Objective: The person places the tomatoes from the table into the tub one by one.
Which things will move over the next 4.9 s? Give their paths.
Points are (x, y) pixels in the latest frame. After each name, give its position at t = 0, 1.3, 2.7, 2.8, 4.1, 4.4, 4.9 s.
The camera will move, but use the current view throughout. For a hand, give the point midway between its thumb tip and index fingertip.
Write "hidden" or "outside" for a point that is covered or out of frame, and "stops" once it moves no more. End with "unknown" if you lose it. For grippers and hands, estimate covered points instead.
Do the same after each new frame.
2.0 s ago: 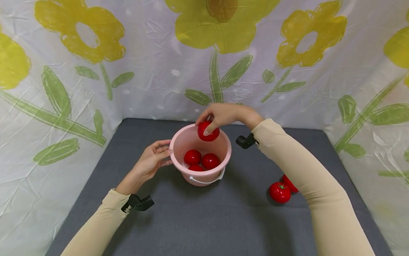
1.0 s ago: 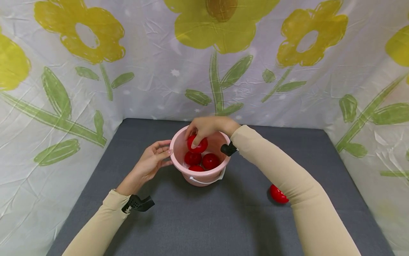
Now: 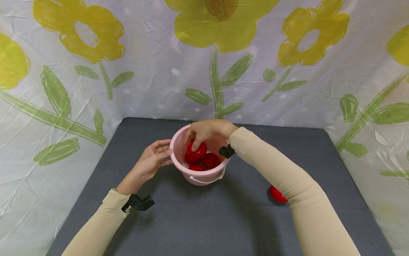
red tomato: (197, 150) (200, 160) stops
red tomato: (292, 183) (292, 183) (292, 183) (292, 183) (294, 178) (297, 169) (293, 156)
right hand: (185, 147) (211, 130) (274, 166) (277, 168) (286, 175) (289, 166) (284, 154)

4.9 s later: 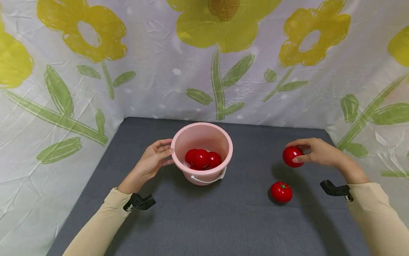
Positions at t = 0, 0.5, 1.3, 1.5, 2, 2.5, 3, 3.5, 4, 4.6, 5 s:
red tomato: (293, 156) (279, 140) (243, 129) (234, 128) (217, 127) (205, 132) (200, 137) (204, 147) stops
right hand: (285, 154) (271, 138) (235, 126) (226, 126) (208, 126) (196, 131) (190, 136) (191, 133) (210, 126) (243, 140) (257, 157)

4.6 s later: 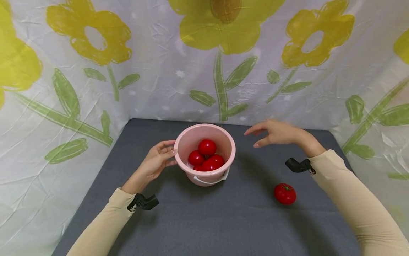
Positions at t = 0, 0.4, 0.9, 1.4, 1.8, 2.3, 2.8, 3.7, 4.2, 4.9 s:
red tomato with green stem: (285, 194) (285, 194) (285, 194) (284, 194) (284, 190) (281, 181) (277, 167) (252, 139) (229, 135) (210, 141)
right hand: (245, 141) (260, 158) (275, 178) (274, 190) (275, 187) (272, 179) (268, 165) (244, 139) (220, 134) (200, 140)

